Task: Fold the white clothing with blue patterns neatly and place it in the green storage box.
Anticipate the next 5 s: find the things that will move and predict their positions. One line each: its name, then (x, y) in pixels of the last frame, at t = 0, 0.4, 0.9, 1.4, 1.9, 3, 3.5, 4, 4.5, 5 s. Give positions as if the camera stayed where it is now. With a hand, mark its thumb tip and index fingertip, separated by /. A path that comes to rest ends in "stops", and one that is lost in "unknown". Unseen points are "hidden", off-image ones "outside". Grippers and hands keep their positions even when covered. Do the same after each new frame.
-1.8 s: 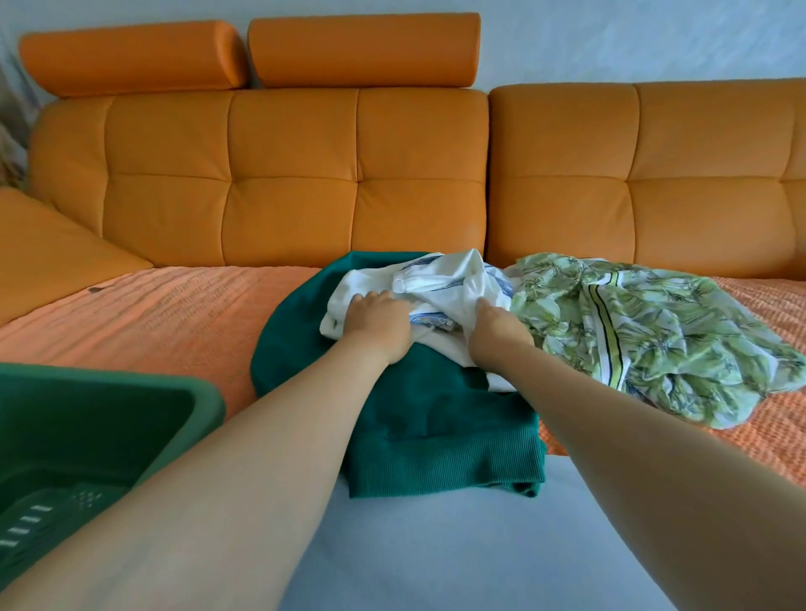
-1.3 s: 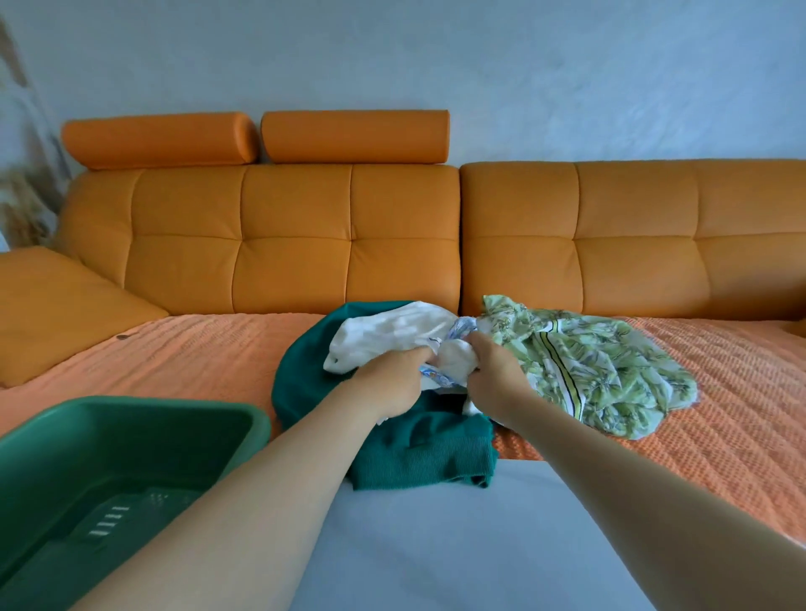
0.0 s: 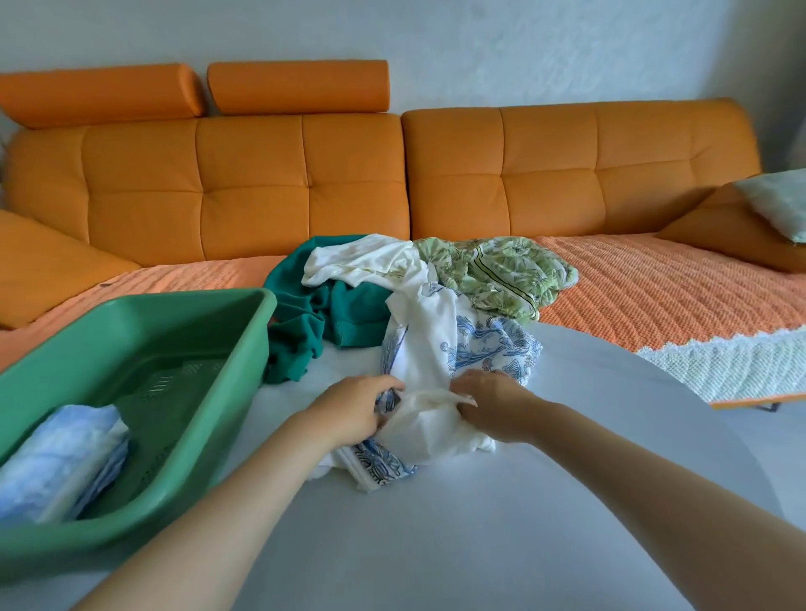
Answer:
white jacket with blue patterns: (435, 384) (412, 459) (435, 456) (398, 461) (392, 467) (425, 464) (445, 478) (458, 474) (463, 473) (490, 473)
left hand: (384, 416)/(405, 387) (378, 474)/(372, 481) (423, 406)/(427, 354) (392, 396)/(401, 368) (385, 394)/(368, 380) (344, 394)/(357, 372) (366, 365)/(367, 385) (402, 397)/(399, 399) (453, 311)/(477, 284) (492, 429)/(485, 392)
right hand: (464, 408)/(452, 405) (434, 467)/(437, 477) (481, 413)/(476, 342) (483, 381)/(472, 355) (499, 428)/(480, 396) (528, 471)/(502, 466) (392, 416)/(408, 359) (491, 348)/(484, 355) (478, 331)/(472, 278) (593, 368)/(567, 310)

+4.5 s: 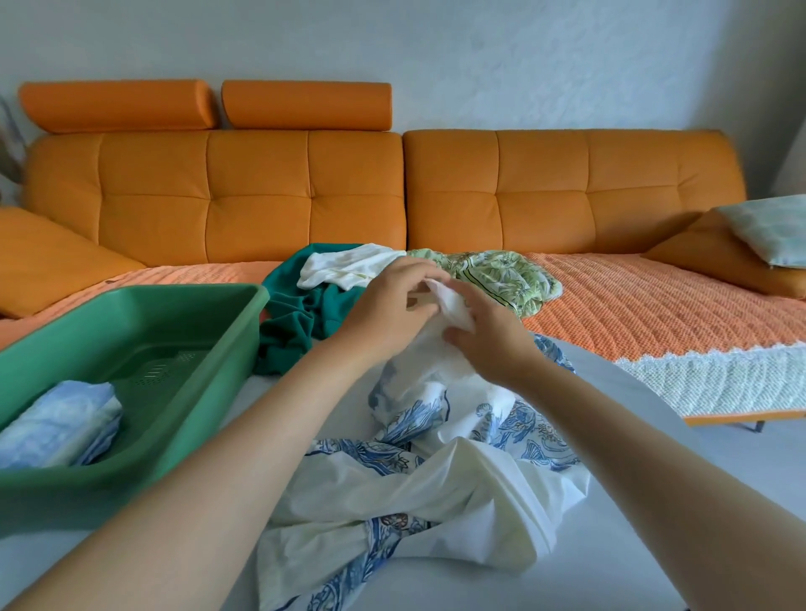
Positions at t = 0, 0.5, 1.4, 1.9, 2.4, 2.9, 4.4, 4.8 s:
white jacket with blue patterns: (428, 454) (457, 459) (396, 448) (446, 468) (416, 460) (460, 457) (440, 440) (446, 447)
left hand: (425, 305)/(447, 280) (460, 418)/(457, 385) (384, 418)/(400, 378) (456, 501)/(476, 495) (381, 384)/(394, 372) (468, 409)/(459, 372) (287, 403)/(287, 396) (394, 383)/(400, 335)
right hand: (449, 325)/(446, 276) (557, 365)/(535, 311) (464, 403)/(472, 384) (474, 397)/(486, 398) (445, 376)/(442, 366) (615, 421)/(616, 406) (511, 331)/(506, 344) (454, 355)/(481, 382)

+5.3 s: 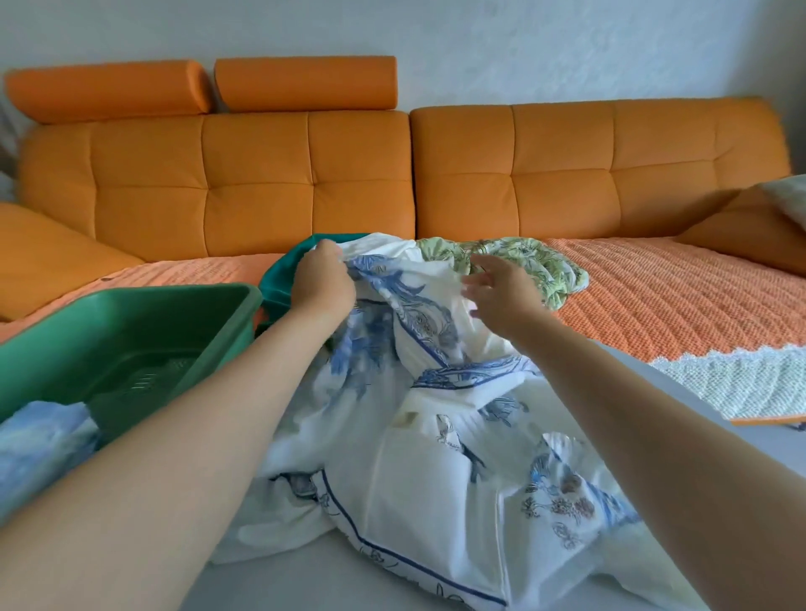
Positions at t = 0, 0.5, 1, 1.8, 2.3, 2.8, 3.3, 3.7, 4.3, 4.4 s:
white jacket with blue patterns: (435, 435) (436, 453) (460, 442) (460, 445) (446, 451) (437, 503) (415, 511) (412, 507) (410, 468) (416, 460)
left hand: (327, 268)/(332, 249) (354, 410)/(363, 371) (466, 346)/(452, 329) (428, 389)/(426, 363) (385, 431)/(367, 413) (412, 408)/(433, 397) (331, 428)/(336, 425) (374, 385)/(390, 386) (368, 343)/(379, 343) (390, 352)/(412, 335)
right hand: (472, 289)/(471, 260) (475, 329)/(487, 344) (470, 304)/(460, 274) (416, 399)/(416, 358) (496, 468)/(451, 426) (493, 425)/(513, 379) (450, 442)/(443, 399) (479, 377)/(478, 367) (511, 352)/(490, 337) (509, 376)/(487, 338)

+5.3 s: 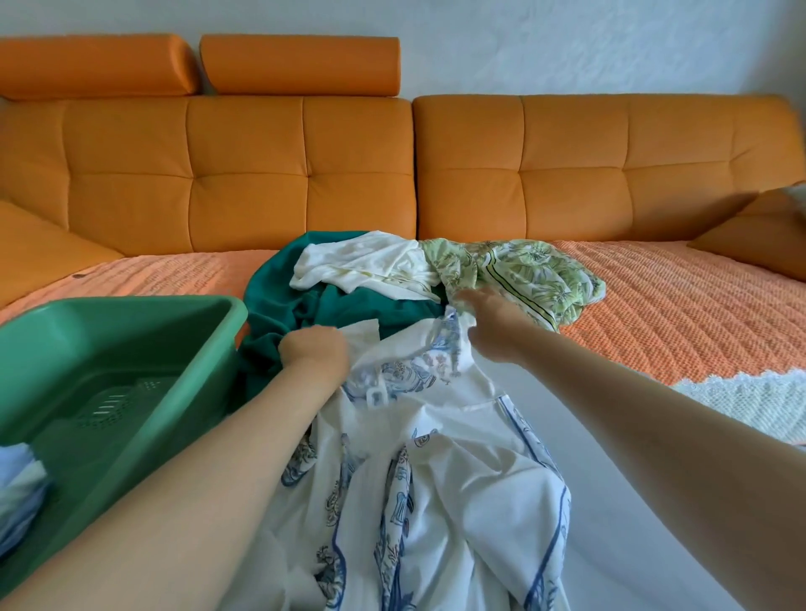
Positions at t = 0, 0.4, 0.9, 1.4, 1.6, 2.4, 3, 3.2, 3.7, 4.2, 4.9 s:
white jacket with blue patterns: (403, 466) (397, 477) (412, 521) (404, 551) (403, 540) (481, 551) (471, 520) (452, 493) (440, 452) (461, 472) (489, 489)
left hand: (316, 353)/(320, 360) (360, 326)/(352, 325) (432, 439)/(408, 424) (452, 443)/(446, 464) (383, 397)/(390, 387) (554, 564)/(544, 476) (443, 387)/(437, 403) (392, 342)/(400, 322) (350, 308)/(351, 290) (487, 404)/(464, 358) (369, 377)/(366, 361)
right hand: (485, 327)/(454, 294) (454, 379)/(479, 382) (511, 408)/(514, 419) (496, 409)/(499, 402) (491, 411)/(504, 434) (624, 430)/(593, 394) (539, 388)/(556, 414) (491, 371)/(509, 380) (481, 309)/(473, 307) (539, 397)/(536, 379) (466, 390)/(459, 361)

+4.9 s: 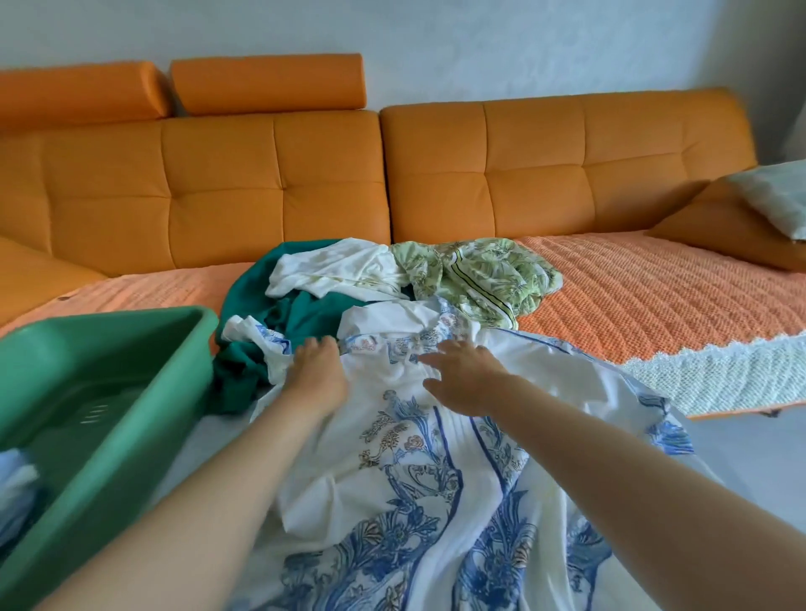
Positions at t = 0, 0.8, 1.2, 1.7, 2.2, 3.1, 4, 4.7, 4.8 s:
white jacket with blue patterns: (447, 466) (417, 477) (424, 519) (420, 536) (399, 598) (421, 579) (441, 571) (425, 443) (424, 438)
left hand: (335, 372)/(332, 358) (315, 418)/(313, 386) (267, 417)/(273, 412) (247, 525)/(241, 559) (225, 602)/(201, 598) outside/(470, 529) (425, 468)/(433, 444) (359, 313)/(351, 321) (368, 327)/(354, 331)
right hand: (423, 378)/(418, 352) (365, 406)/(372, 367) (354, 441)/(344, 443) outside/(310, 560) (369, 601)/outside outside (490, 480)/(499, 466) (436, 323)/(429, 330) (441, 315)/(444, 334)

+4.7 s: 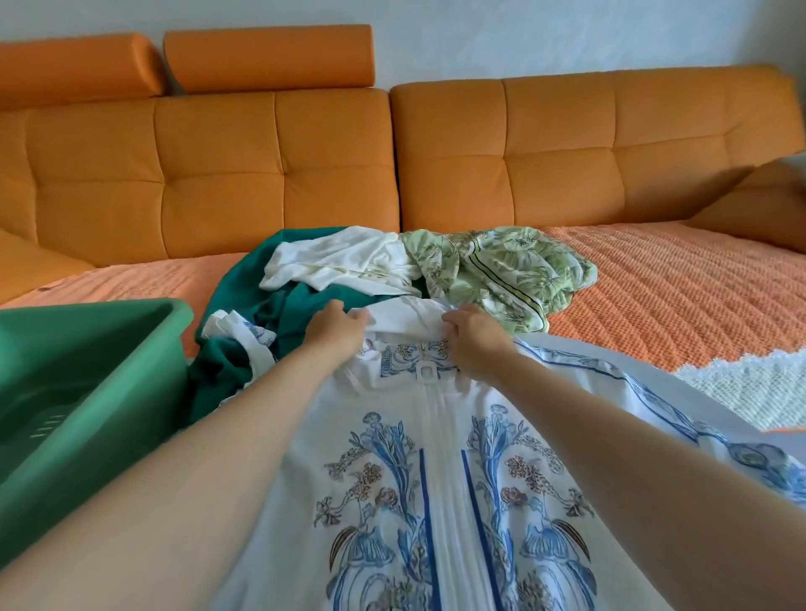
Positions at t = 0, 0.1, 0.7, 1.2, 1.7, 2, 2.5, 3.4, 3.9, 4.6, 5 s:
white jacket with blue patterns: (441, 466) (439, 460) (446, 488) (455, 552) (453, 563) (460, 602) outside outside outside (467, 608) (453, 534)
left hand: (363, 310)/(354, 319) (374, 325)/(357, 330) (362, 342)/(373, 346) (371, 412)/(382, 392) (296, 347)/(324, 333) (315, 434)/(326, 391) (387, 522)/(400, 465) (347, 420)/(361, 418) (302, 554)/(341, 578) (393, 475)/(394, 507) (365, 374)/(360, 345)
right hand: (454, 322)/(445, 331) (460, 312)/(463, 336) (482, 328)/(470, 331) (461, 407)/(477, 417) (476, 393)/(471, 399) (504, 421)/(493, 440) (501, 479)/(461, 468) (467, 487)/(479, 474) (553, 471)/(547, 489) (496, 435)/(477, 447) (500, 391)/(496, 385)

